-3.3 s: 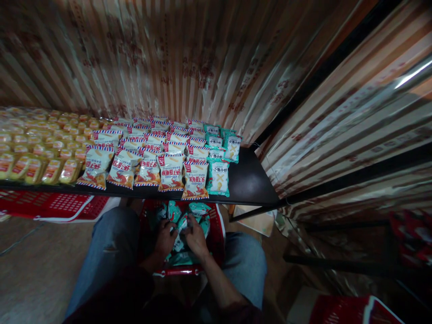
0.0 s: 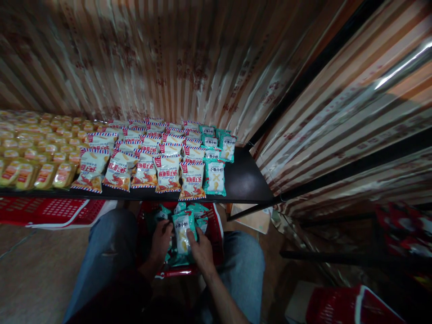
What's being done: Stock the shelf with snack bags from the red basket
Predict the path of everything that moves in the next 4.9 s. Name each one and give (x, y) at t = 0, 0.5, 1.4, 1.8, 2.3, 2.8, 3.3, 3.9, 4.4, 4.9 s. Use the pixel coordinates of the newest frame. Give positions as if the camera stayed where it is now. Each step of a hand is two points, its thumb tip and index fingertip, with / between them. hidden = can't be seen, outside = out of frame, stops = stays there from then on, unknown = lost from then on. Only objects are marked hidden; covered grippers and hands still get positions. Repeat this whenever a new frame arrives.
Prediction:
teal and white snack bag: (184, 236) (177, 241) (175, 240) (174, 242) (181, 240) (189, 237) (196, 237) (219, 228) (240, 220) (249, 204)
left hand: (174, 223)/(171, 223) (179, 229)/(175, 227) (172, 225)/(173, 227) (173, 226)/(171, 228) (177, 231)/(176, 231) (184, 237)/(181, 231) (190, 248)/(189, 229) (209, 242)/(206, 223) (225, 230)/(223, 217) (235, 213)/(234, 203)

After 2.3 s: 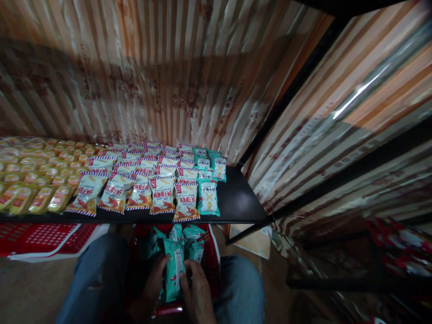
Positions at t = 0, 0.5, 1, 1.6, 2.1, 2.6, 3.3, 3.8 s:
teal and white snack bag: (174, 268) (182, 264) (190, 264) (212, 251) (233, 242) (240, 224) (241, 196) (235, 186)
left hand: (170, 258)/(169, 258) (178, 264)/(175, 257) (183, 276)/(182, 254) (202, 268)/(200, 246) (218, 253)/(217, 239) (227, 234)/(226, 224) (235, 215)/(236, 202) (239, 205)/(234, 191)
right hand: (184, 273)/(182, 268) (180, 281)/(180, 266) (196, 278)/(198, 257) (219, 258)/(211, 249) (240, 246)/(231, 243) (252, 227)/(240, 228) (250, 199)/(243, 201) (244, 191)/(237, 192)

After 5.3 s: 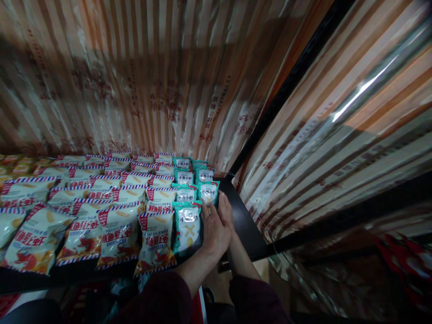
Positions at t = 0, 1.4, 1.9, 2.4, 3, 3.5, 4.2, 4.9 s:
left hand: (223, 220)/(212, 202) (220, 221)/(210, 201) (220, 223)/(209, 202) (224, 226)/(213, 204) (220, 227)/(213, 206) (221, 228)/(216, 206) (220, 271)/(229, 254) (159, 275)/(167, 248)

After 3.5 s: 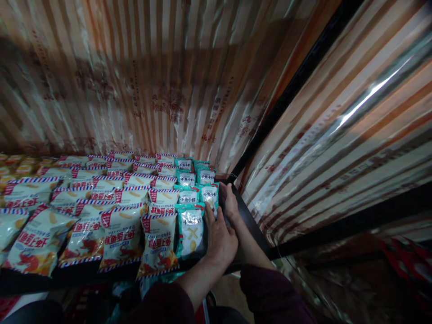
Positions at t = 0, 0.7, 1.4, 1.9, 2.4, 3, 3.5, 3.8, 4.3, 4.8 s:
left hand: (225, 231)/(219, 208) (225, 275)/(233, 258) (162, 279)/(170, 251) (150, 272)/(155, 247) (139, 257)/(140, 231) (137, 250)/(139, 226) (143, 253)/(143, 230) (158, 266)/(158, 240) stops
right hand: (231, 185)/(219, 183) (238, 218)/(227, 213) (208, 235)/(205, 223) (173, 211)/(172, 195) (146, 157)/(148, 162) (146, 152)/(149, 163) (158, 156)/(158, 163) (173, 162)/(173, 171) (172, 163)/(172, 168) (179, 162)/(178, 169)

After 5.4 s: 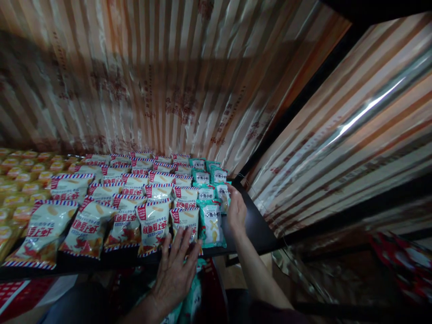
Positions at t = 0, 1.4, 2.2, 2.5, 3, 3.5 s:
left hand: (196, 260)/(202, 241) (206, 248)/(210, 228) (208, 250)/(212, 231) (210, 251)/(213, 232) (219, 245)/(221, 224) (227, 222)/(222, 204)
right hand: (236, 193)/(228, 186) (224, 216)/(217, 210) (228, 216)/(221, 209) (230, 217)/(222, 210) (236, 200)/(227, 193) (215, 175)/(209, 174)

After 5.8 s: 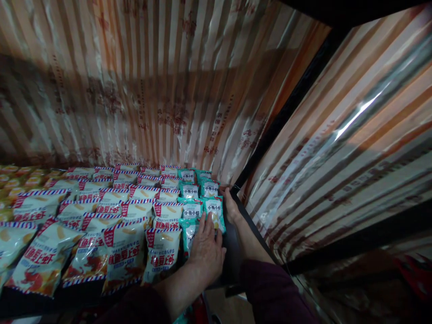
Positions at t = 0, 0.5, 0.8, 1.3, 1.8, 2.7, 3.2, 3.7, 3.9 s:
left hand: (228, 249)/(219, 230) (226, 245)/(218, 227) (227, 246)/(219, 228) (226, 245)/(218, 228) (229, 254)/(222, 236) outside outside outside outside
right hand: (229, 189)/(217, 191) (222, 187)/(213, 191) (230, 194)/(220, 195) (229, 202)/(219, 201) (231, 209)/(222, 207) (203, 319)/(196, 300) outside outside outside

